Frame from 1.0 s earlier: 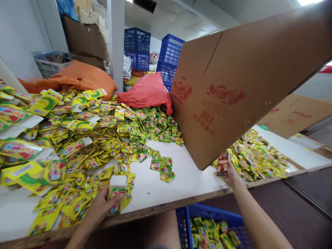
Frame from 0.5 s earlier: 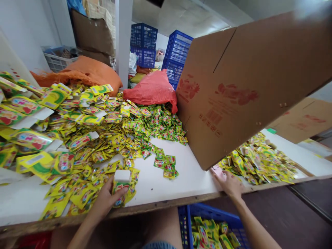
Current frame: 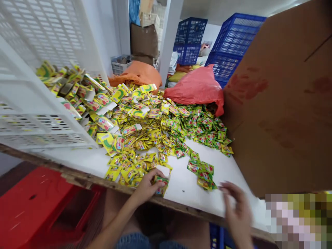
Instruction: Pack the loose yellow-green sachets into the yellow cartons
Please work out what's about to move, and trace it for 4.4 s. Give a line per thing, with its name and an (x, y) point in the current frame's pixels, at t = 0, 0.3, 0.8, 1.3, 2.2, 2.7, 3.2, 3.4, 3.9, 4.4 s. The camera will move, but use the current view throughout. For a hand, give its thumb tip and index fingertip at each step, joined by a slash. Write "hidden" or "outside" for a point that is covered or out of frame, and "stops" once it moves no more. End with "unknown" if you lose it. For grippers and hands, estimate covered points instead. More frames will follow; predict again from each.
small yellow carton: (161, 180) (161, 182) (161, 185) (159, 184) (159, 186) hidden hidden hidden hidden hidden
small yellow carton: (119, 143) (119, 143) (119, 143) (119, 143) (119, 143) (116, 143) (142, 158) (153, 165) (157, 169) (159, 173)
bunch of yellow-green sachets: (205, 181) (205, 181) (205, 181) (205, 181) (205, 181) (205, 181) (205, 181) (205, 180) (213, 178) (197, 171)
left hand: (164, 183)/(164, 177) (163, 181)/(166, 180) (160, 178)/(159, 177) (161, 183)/(164, 180) (160, 183)/(164, 178) (121, 148)/(114, 138) unknown
right hand: (206, 191)/(207, 181) (169, 183)/(168, 175) (167, 180)/(164, 176) (166, 186)/(164, 182) (168, 185)/(164, 181) unknown

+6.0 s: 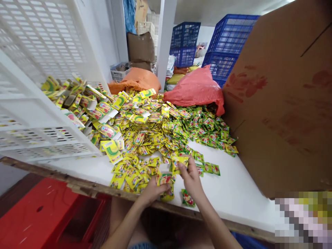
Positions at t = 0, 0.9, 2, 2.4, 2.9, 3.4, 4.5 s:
small yellow carton: (165, 181) (162, 182) (167, 189) (166, 189) (170, 194) hidden hidden
small yellow carton: (112, 150) (112, 150) (112, 150) (112, 150) (112, 150) (110, 146) (151, 188)
green sachet: (188, 199) (188, 199) (188, 199) (188, 199) (188, 199) (188, 199) (167, 191)
left hand: (172, 185)/(170, 185) (171, 187)/(170, 187) (166, 183)/(168, 180) (168, 177)/(169, 177) (165, 184)/(166, 173) (113, 158)/(124, 152) (161, 181)/(161, 176)

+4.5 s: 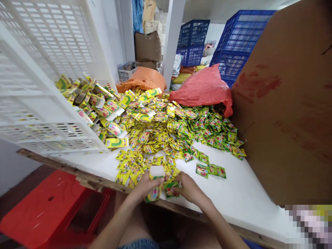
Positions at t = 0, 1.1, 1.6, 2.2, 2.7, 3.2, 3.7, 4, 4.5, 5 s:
small yellow carton: (155, 185) (162, 189) (163, 188) (161, 188) (165, 188) (169, 185) (168, 186) (168, 188) (167, 191) hidden
green sachet: (172, 188) (168, 178) (173, 168) (166, 173) hidden hidden hidden hidden hidden hidden
left hand: (165, 179)/(165, 174) (171, 193)/(169, 190) (171, 193)/(170, 190) (172, 194)/(169, 191) (173, 189)/(173, 178) (170, 183)/(164, 171) (167, 180)/(169, 179) (168, 180)/(170, 178) (166, 184)/(167, 174) (121, 143)/(125, 138)
right hand: (173, 189)/(175, 187) (172, 182)/(165, 176) (172, 168)/(172, 164) (169, 176)/(164, 167) (169, 181)/(166, 184) (176, 183)/(177, 177) (174, 182)/(170, 177) (173, 181)/(170, 178) (181, 190)/(177, 186) (220, 211)/(217, 205)

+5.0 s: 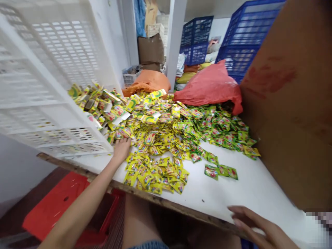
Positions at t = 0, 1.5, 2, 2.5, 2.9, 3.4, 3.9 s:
small yellow carton: (123, 140) (171, 185) (175, 188) (177, 189) stops
bunch of green sachets: (212, 172) (190, 181) (201, 174) (181, 175) (182, 179) hidden hidden
left hand: (128, 145)/(131, 140) (177, 182)/(176, 177) (183, 186)/(181, 183) (189, 194)/(185, 188) (189, 194)/(186, 185) (178, 186)/(177, 179) (177, 184)/(181, 182)
right hand: (233, 215)/(229, 209) (190, 181)/(191, 175) (197, 173)/(197, 174) (187, 180)/(181, 178) (185, 182)/(181, 180) (188, 185)/(185, 181) (183, 187)/(179, 181)

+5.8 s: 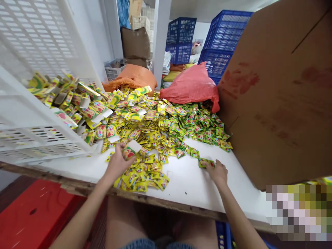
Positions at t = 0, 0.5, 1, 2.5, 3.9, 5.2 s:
small yellow carton: (130, 151) (134, 169) (133, 176) (151, 181) (156, 178) (153, 185)
bunch of yellow-green sachets: (206, 164) (191, 169) (187, 177) hidden (158, 173) hidden
left hand: (135, 156)/(126, 145) (142, 167)/(137, 162) (141, 172)/(141, 169) (163, 183)/(162, 176) (170, 189)/(167, 170) (154, 178)/(156, 171)
right hand: (205, 162)/(212, 162) (194, 168)/(194, 168) (188, 175)/(192, 176) unknown

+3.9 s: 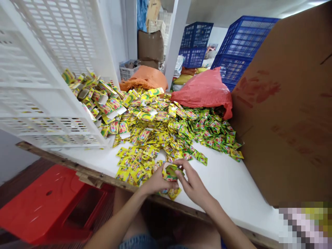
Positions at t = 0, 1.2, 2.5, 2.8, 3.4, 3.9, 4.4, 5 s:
small yellow carton: (169, 175) (165, 182) hidden hidden hidden hidden hidden hidden
small yellow carton: (124, 129) (124, 129) (124, 129) (122, 127) (136, 131) (151, 167) (157, 177) (162, 177)
green sachet: hidden (198, 187) (198, 187) (198, 187) (198, 185) (181, 190) (176, 189) (183, 177)
left hand: (179, 189)/(177, 170) (164, 176)/(166, 170) (135, 148)/(137, 140) (126, 131)/(131, 130) (139, 133)/(137, 131) (157, 165)/(156, 160) (166, 177)/(165, 177) (171, 182)/(169, 176)

